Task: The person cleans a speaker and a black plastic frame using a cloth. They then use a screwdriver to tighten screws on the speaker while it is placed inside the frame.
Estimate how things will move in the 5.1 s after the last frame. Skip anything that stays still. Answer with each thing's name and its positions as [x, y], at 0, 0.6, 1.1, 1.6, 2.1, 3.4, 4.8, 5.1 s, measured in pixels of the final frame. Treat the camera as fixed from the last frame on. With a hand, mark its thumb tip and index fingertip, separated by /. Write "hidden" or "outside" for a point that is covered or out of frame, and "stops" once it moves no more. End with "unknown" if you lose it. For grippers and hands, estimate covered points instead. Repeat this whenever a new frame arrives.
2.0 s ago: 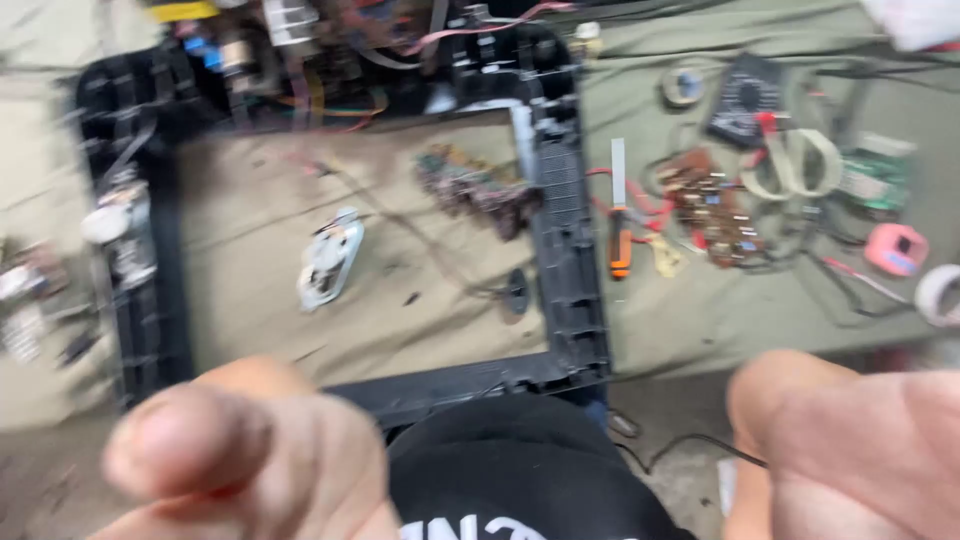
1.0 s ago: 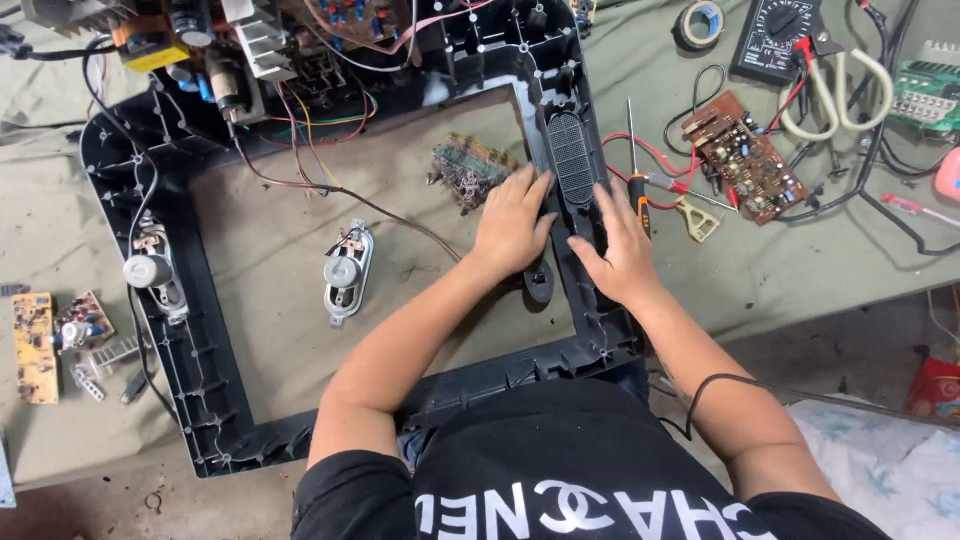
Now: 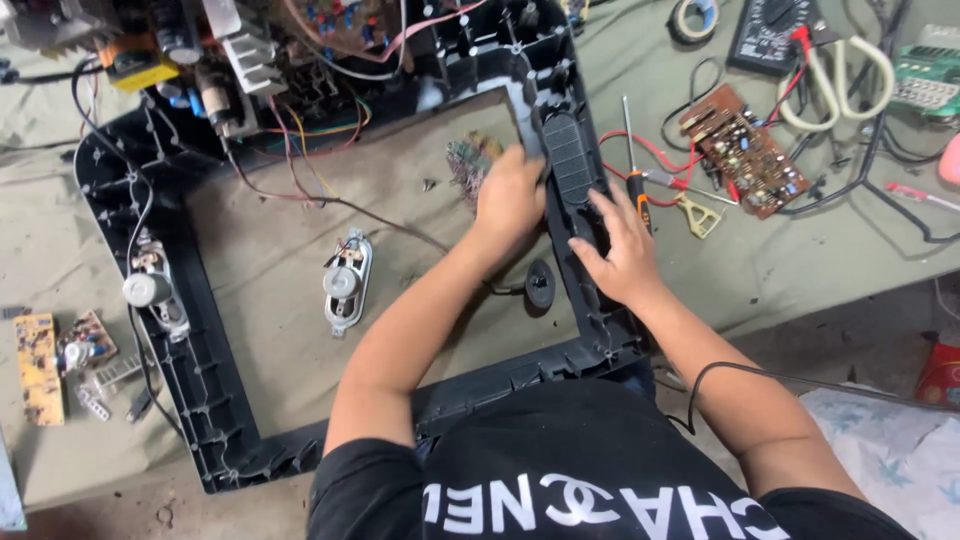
multicolored knitted cloth: [477, 165] [505, 177] [504, 180] [501, 177] [500, 172] [511, 171] [574, 232] [592, 244]
left hand: [540, 184]/[544, 171] [546, 221]/[553, 206] [546, 228]/[557, 209] [547, 222]/[555, 198] [548, 214]/[554, 192] [549, 207]/[553, 192] [568, 284]/[563, 256] [558, 252]/[562, 225]
right hand: [571, 241]/[594, 191] [572, 239]/[597, 188] [573, 242]/[599, 188] [573, 239]/[601, 186] [573, 240]/[601, 185] [573, 240]/[600, 186] [594, 234]/[600, 188] [588, 233]/[601, 188]

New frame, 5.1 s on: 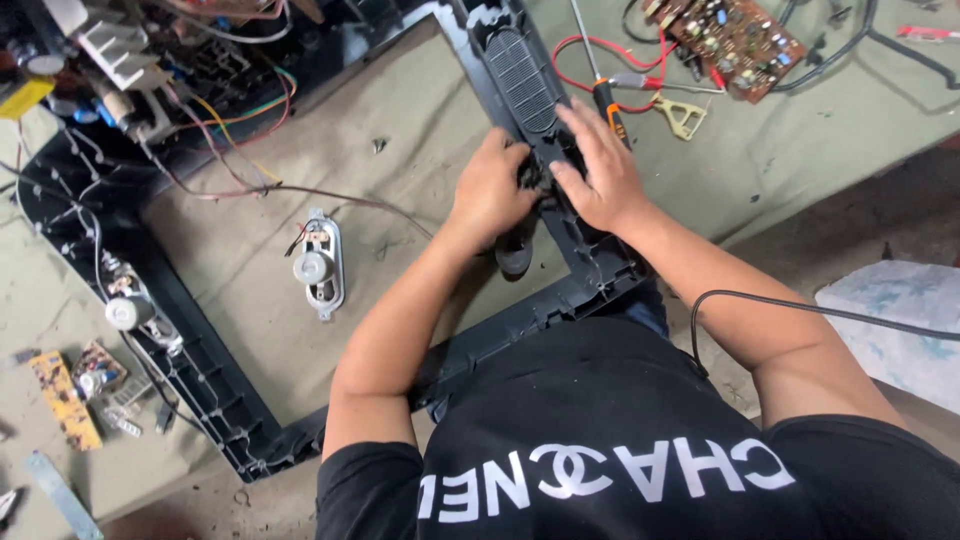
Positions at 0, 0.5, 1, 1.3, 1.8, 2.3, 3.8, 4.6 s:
multicolored knitted cloth: [526, 180] [531, 187] [490, 109] [460, 81] [387, 25] [414, 26] [429, 3] [489, 103]
left hand: [530, 190]/[530, 160] [537, 204]/[528, 166] [496, 103]/[493, 93] [463, 72]/[454, 67] [384, 51]/[378, 14] [415, 50]/[408, 28] [424, 37]/[431, 19] [492, 111]/[493, 109]

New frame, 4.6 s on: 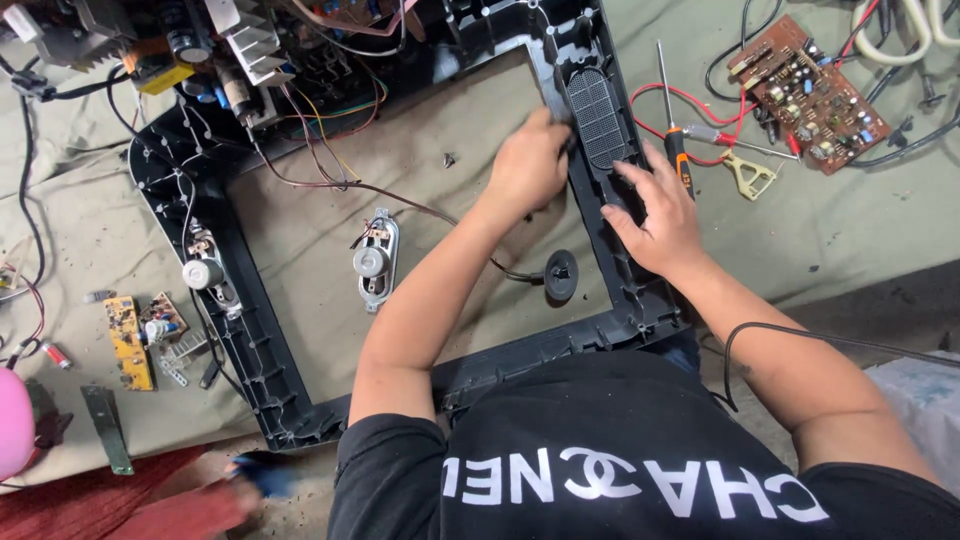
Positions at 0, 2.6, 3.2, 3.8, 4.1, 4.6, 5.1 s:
multicolored knitted cloth: [561, 138] [543, 278] [530, 286] [447, 337] [494, 342] [555, 279] [450, 208]
oval speaker with metal rim: [375, 261] [375, 261] [375, 261] [375, 261] [375, 261] [377, 249] [394, 251]
left hand: [564, 145]/[564, 144] [592, 311]/[617, 311] [578, 327]/[597, 331] [478, 366]/[494, 346] [493, 359]/[494, 346] [406, 270]/[362, 244] [349, 242]/[372, 236]
right hand: [605, 208]/[618, 163] [613, 214]/[617, 184] [605, 212]/[614, 181] [613, 219]/[618, 191] [531, 368]/[503, 310] [548, 260]/[535, 229] [456, 220]/[449, 190]

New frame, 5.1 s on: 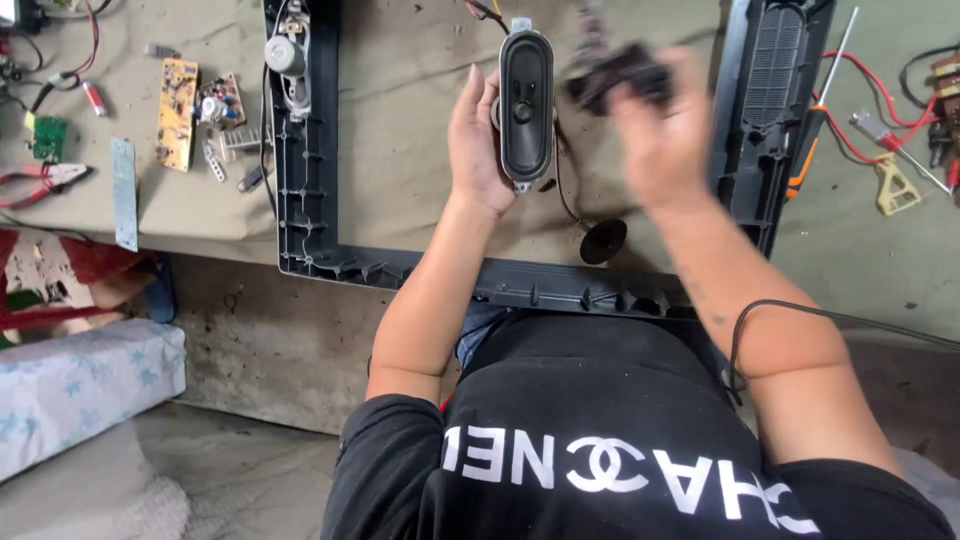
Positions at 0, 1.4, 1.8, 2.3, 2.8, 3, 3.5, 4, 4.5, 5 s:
multicolored knitted cloth: [618, 75] [587, 116] [586, 127] [594, 103] [603, 106] [601, 110] [616, 128] [705, 16] [598, 83] [624, 58]
oval speaker with metal rim: [525, 106] [566, 67] [567, 85] [571, 90] [566, 78] [556, 78] [540, 83] [589, 107] [586, 170] [582, 161]
left hand: [484, 75]/[511, 78] [557, 89]/[549, 62] [567, 105]/[560, 76] [578, 114]/[570, 76] [595, 119]/[558, 70] [575, 111]/[542, 72] [556, 100]/[529, 74] [550, 100]/[563, 86] [576, 109]/[594, 108] [569, 95]/[586, 121]
right hand: [617, 92]/[630, 52] [584, 101]/[587, 93] [589, 83]/[600, 73] [612, 38]/[610, 37] [583, 68]/[583, 55] [557, 130]/[593, 48] [635, 164]/[645, 132] [640, 97]/[639, 92] [587, 122]/[584, 69] [613, 80]/[619, 71]

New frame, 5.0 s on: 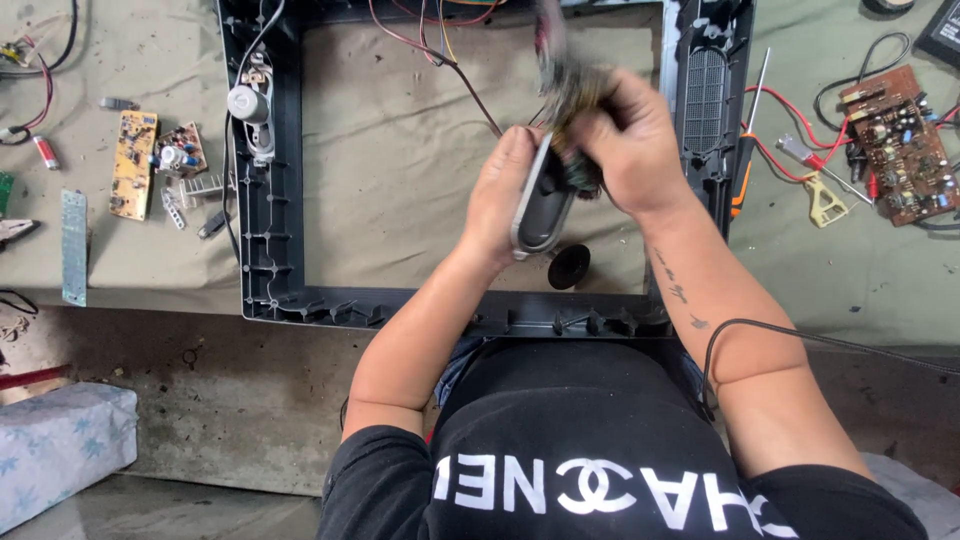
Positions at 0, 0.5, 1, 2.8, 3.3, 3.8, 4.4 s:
multicolored knitted cloth: [573, 98] [605, 76] [558, 130] [647, 57] [658, 58] [664, 60] [614, 81]
oval speaker with metal rim: [543, 192] [570, 185] [560, 204] [654, 122] [664, 125] [671, 125] [521, 130]
left hand: [526, 132]/[544, 155] [549, 145]/[558, 158] [548, 152]/[566, 148] unknown
right hand: [565, 117]/[570, 109] [630, 71]/[607, 73] [600, 107]/[587, 122] [689, 92]/[685, 54] [699, 95]/[693, 58] [711, 85]/[700, 75] [649, 74]/[628, 52]

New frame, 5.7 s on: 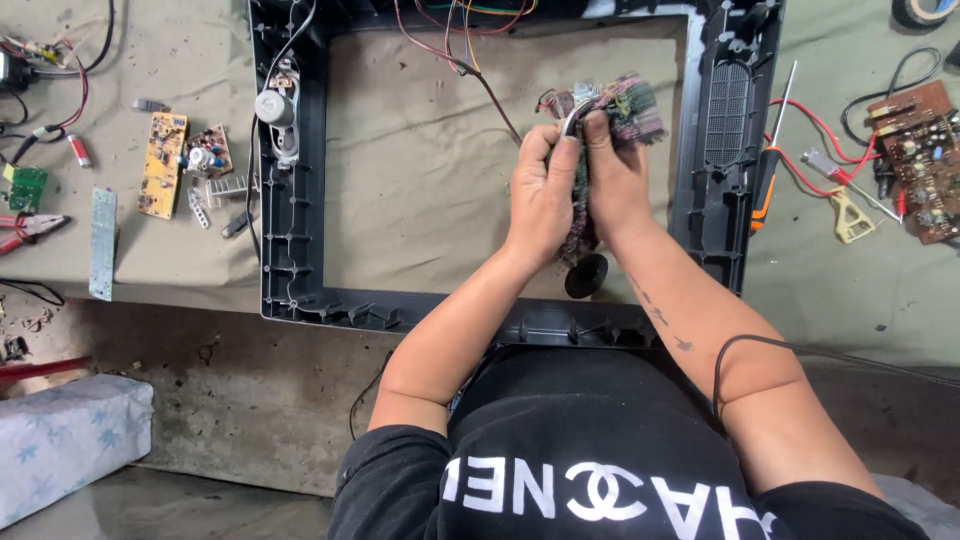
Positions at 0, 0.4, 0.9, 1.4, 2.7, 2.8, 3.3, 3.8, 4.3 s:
multicolored knitted cloth: [612, 127] [573, 159] [581, 161] [631, 131] [578, 141] [578, 146] [594, 141] [604, 187] [556, 184]
oval speaker with metal rim: [573, 143] [541, 136] [554, 143] [537, 142] [550, 148] [549, 147] [571, 145] [501, 142] [549, 136]
left hand: [565, 139]/[572, 145] [523, 129]/[544, 131] [561, 136]/[555, 136] [547, 141]/[526, 104] [520, 137]/[548, 114] [524, 142]/[551, 116] [545, 145]/[572, 135] [448, 124]/[535, 103] [525, 142]/[540, 98]
right hand: [582, 121]/[579, 114] [542, 156]/[547, 129] [563, 150]/[563, 130] [634, 117]/[613, 93] [540, 147]/[543, 124] [546, 151]/[548, 138] [560, 141]/[566, 130] [596, 145]/[585, 134] [555, 163]/[543, 130]

